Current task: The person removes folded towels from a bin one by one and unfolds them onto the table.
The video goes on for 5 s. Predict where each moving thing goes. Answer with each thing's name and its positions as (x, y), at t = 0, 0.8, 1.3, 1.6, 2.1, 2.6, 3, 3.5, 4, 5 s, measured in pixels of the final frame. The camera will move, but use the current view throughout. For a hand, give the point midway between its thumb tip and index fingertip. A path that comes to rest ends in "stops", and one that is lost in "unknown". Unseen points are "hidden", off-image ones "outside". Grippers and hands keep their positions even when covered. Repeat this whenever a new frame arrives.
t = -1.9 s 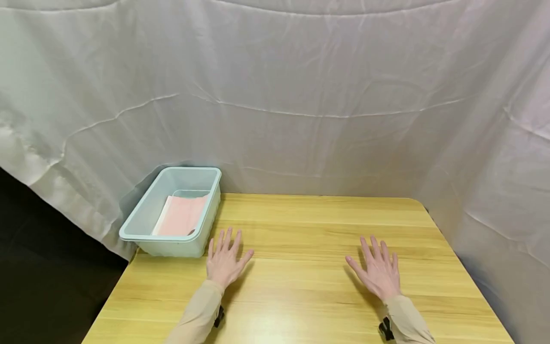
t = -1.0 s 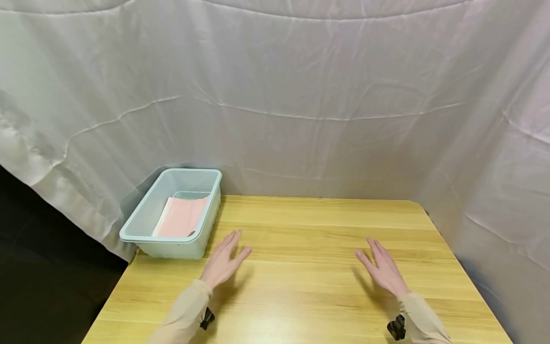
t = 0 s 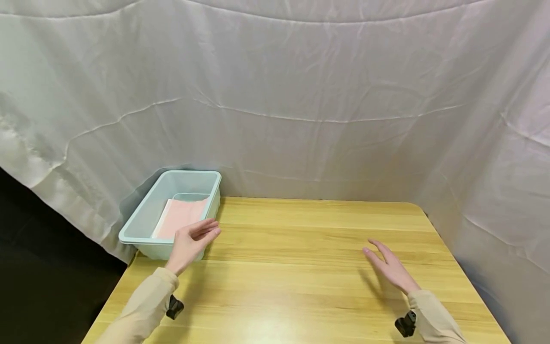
light blue plastic bin: (173, 214) (173, 214) (173, 214) (175, 215) (181, 214) (185, 217) (190, 219) (201, 223) (211, 227) (233, 240)
pink towel: (180, 218) (180, 218) (180, 218) (181, 219) (185, 218) (189, 220) (195, 222) (207, 227) (216, 231) (236, 244)
left hand: (219, 225) (170, 213) (151, 216) (145, 220) (141, 220) (145, 225) (152, 228) (164, 231) (176, 237) (196, 250)

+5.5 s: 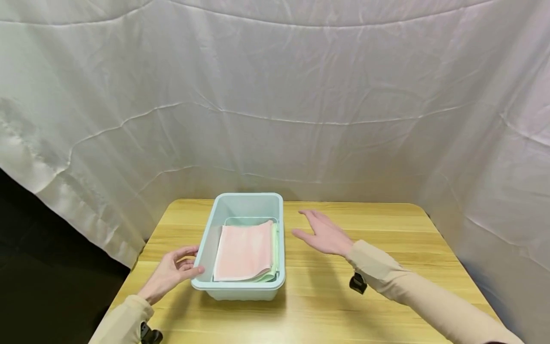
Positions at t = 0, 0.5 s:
right hand: (298, 220) (258, 209)

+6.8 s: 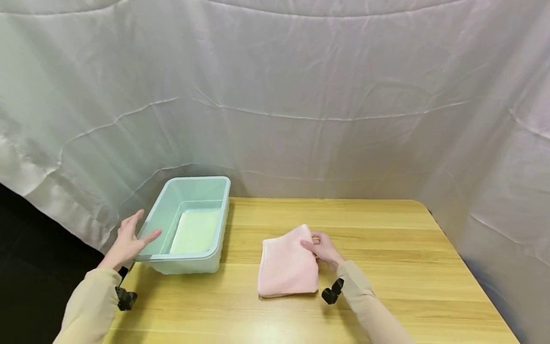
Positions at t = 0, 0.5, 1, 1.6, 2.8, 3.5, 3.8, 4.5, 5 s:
pink towel: (288, 265) (293, 267) (297, 268) (297, 268) (297, 269) (297, 269) (297, 269) (305, 266) (323, 267)
left hand: (155, 220) (225, 227) (257, 248) (264, 256) (260, 256) (259, 257) (262, 256) (275, 258) (278, 262)
right hand: (302, 241) (313, 249) (315, 246) (289, 273) (283, 288) (287, 279) (296, 270) (336, 252) (376, 271)

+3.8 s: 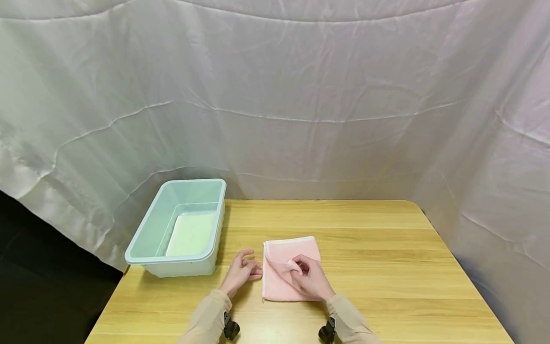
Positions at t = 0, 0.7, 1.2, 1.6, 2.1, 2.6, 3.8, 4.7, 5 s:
pink towel: (292, 269) (300, 267) (319, 268) (320, 269) (322, 269) (322, 269) (309, 267) (303, 264) (302, 263)
left hand: (257, 257) (270, 259) (273, 263) (274, 262) (278, 258) (277, 261) (264, 264) (267, 280) (269, 288)
right hand: (291, 270) (330, 252) (370, 271) (385, 275) (342, 267) (332, 272) (321, 261) (313, 252) (308, 249)

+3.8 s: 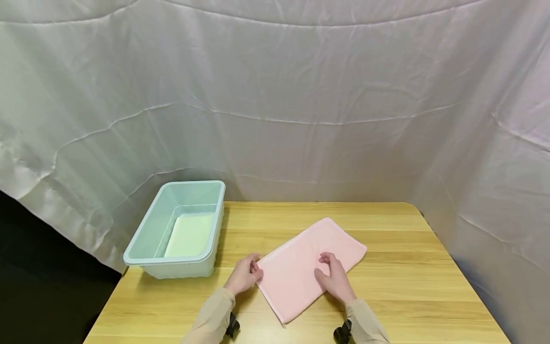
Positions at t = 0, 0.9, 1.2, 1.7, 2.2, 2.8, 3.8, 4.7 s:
pink towel: (308, 269) (301, 266) (301, 264) (298, 262) (297, 262) (300, 262) stops
left hand: (263, 265) (266, 281) (267, 289) (270, 295) (271, 285) (267, 277) stops
right hand: (319, 263) (311, 254) (307, 251) (301, 248) (294, 259) (288, 262) (278, 269) (278, 270)

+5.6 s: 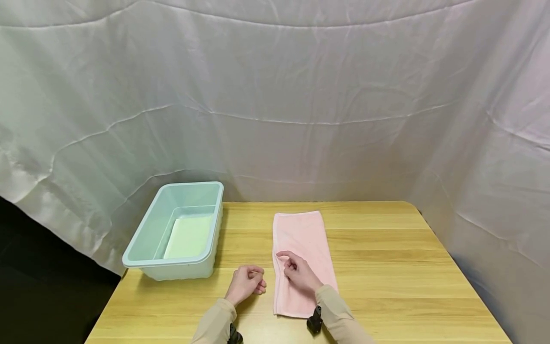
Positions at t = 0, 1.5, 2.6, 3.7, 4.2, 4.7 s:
pink towel: (303, 262) (303, 263) (307, 264) (331, 266) stops
left hand: (265, 275) (267, 274) (281, 267) stops
right hand: (283, 264) (287, 264) (321, 257) (392, 267) (362, 260) (355, 260)

